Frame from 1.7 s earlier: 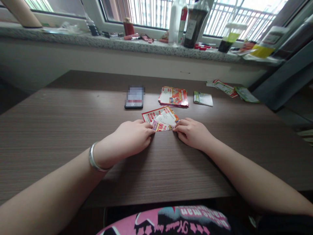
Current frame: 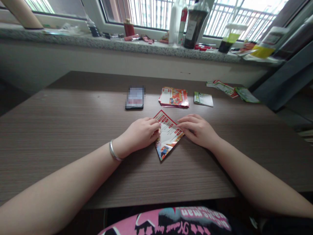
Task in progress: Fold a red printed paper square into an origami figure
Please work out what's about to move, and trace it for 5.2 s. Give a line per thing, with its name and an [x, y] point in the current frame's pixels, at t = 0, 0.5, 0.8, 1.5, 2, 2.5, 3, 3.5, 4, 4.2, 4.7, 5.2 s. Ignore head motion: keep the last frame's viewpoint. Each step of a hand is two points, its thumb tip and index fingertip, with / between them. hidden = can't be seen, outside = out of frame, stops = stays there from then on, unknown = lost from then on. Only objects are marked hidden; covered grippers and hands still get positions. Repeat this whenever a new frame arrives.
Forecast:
red printed paper square: [168, 134] [168, 129] [173, 123] [175, 123] [178, 124] [179, 124] [181, 124] [181, 124] [179, 123] stops
left hand: [160, 133]/[159, 131] [162, 131]/[166, 128] [164, 138]/[166, 131] [163, 133]/[165, 131] [162, 137]/[169, 128] [163, 139]/[172, 130] [164, 139]/[172, 131] [164, 141]/[174, 134] [164, 141]/[175, 134] [165, 142]/[174, 133] [165, 141]/[173, 134] [166, 140]/[171, 134]
right hand: [183, 129]/[176, 128] [180, 138]/[172, 133] [177, 139]/[173, 128] [179, 138]/[181, 139] [184, 126]/[185, 127] [184, 125]/[186, 127] [187, 124]/[189, 125] [186, 124]/[189, 123] [176, 127]/[180, 129] stops

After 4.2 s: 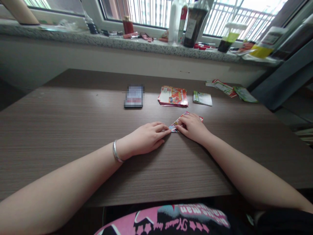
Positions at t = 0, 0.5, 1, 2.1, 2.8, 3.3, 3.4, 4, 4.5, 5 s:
red printed paper square: [177, 123] [176, 123] [176, 123] [176, 123] [174, 120] [176, 116] [176, 116] [176, 116] [177, 119] [178, 118]
left hand: [164, 140]/[173, 132] [164, 140]/[172, 132] [165, 139]/[170, 133] [159, 136]/[163, 136] [162, 141]/[171, 131] [163, 142]/[169, 129] [163, 142]/[168, 130] [162, 140]/[169, 131] [161, 139]/[165, 135] [161, 138]/[162, 137]
right hand: [176, 126]/[179, 128] [175, 126]/[179, 128] [175, 126]/[179, 128] [175, 126]/[179, 128] [174, 128]/[173, 128] [175, 132]/[168, 130] [176, 132]/[168, 130] [176, 133]/[168, 131] [188, 126]/[183, 127] [194, 123]/[190, 126]

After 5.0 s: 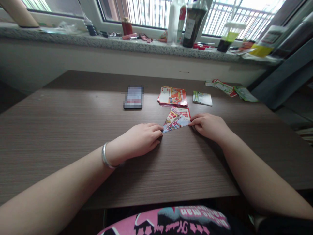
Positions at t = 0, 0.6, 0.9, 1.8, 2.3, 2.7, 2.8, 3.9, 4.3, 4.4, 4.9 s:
red printed paper square: [178, 119] [178, 119] [178, 119] [175, 122] [171, 132] [171, 131] [172, 131] [168, 132] [170, 133] [171, 133] [174, 132]
left hand: [160, 140]/[162, 138] [159, 140]/[160, 138] [160, 140]/[161, 137] [160, 137]/[162, 134] [164, 148]/[171, 129] [164, 142]/[167, 128] [165, 142]/[167, 128] [165, 144]/[157, 137] [166, 142]/[162, 133] [166, 142]/[168, 133] [170, 151]/[176, 139]
right hand: [194, 124]/[190, 127] [196, 124]/[192, 127] [197, 123]/[193, 126] [184, 127]/[181, 118] [182, 132]/[176, 124] [187, 124]/[182, 130] [185, 129]/[182, 131] [178, 147]/[177, 126] [180, 142]/[179, 126] [181, 141]/[179, 127] [187, 144]/[180, 134]

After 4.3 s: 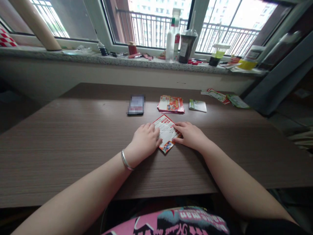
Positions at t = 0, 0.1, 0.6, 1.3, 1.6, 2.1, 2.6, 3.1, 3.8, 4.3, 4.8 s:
left hand: [162, 139]/[159, 132] [162, 139]/[164, 133] [165, 146]/[170, 137] [166, 145]/[170, 138] [166, 145]/[171, 138] [166, 144]/[169, 137] [165, 143]/[170, 136] [166, 146]/[170, 138] [168, 146]/[170, 136] [167, 146]/[171, 135] [168, 143]/[170, 138]
right hand: [173, 140]/[172, 128] [174, 139]/[173, 128] [178, 141]/[173, 134] [175, 140]/[172, 136] [173, 136]/[170, 136] [176, 134]/[174, 134] [174, 130]/[172, 131] [174, 130]/[173, 130] [174, 126]/[173, 127] [174, 132]/[173, 129] [173, 132]/[173, 132]

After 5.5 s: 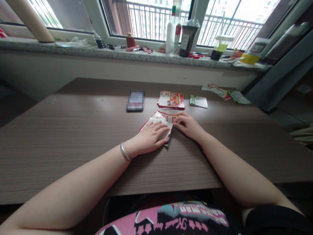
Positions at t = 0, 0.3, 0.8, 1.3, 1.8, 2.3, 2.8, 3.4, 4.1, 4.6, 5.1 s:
right hand: [174, 124]/[174, 125] [175, 127]/[173, 126] [172, 126]/[171, 125] [172, 120]/[172, 122] [173, 120]/[174, 122] [174, 119]/[176, 120] [173, 121]/[180, 117] [173, 120]/[178, 122] [173, 125]/[176, 124] [172, 127]/[174, 126] [174, 124]/[174, 123]

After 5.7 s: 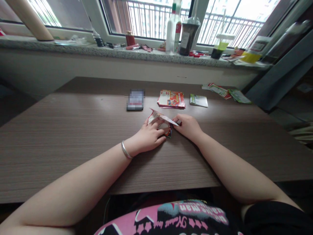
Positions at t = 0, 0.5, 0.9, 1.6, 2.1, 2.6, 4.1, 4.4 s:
red printed paper square: [162, 119] [167, 118] [165, 129] [161, 122] [161, 123] [161, 123] [163, 120] [163, 120]
left hand: [165, 138]/[170, 130] [163, 137]/[164, 120] [165, 140]/[163, 110] [164, 129]/[158, 105] [165, 126]/[162, 119] [165, 126]/[165, 121] [164, 125]/[164, 125] [164, 125]/[163, 125]
right hand: [173, 124]/[173, 124] [174, 119]/[174, 117] [171, 123]/[171, 126] [170, 123]/[174, 122] [168, 125]/[167, 122] [169, 124]/[167, 124] [170, 123]/[169, 122] [171, 123]/[170, 123]

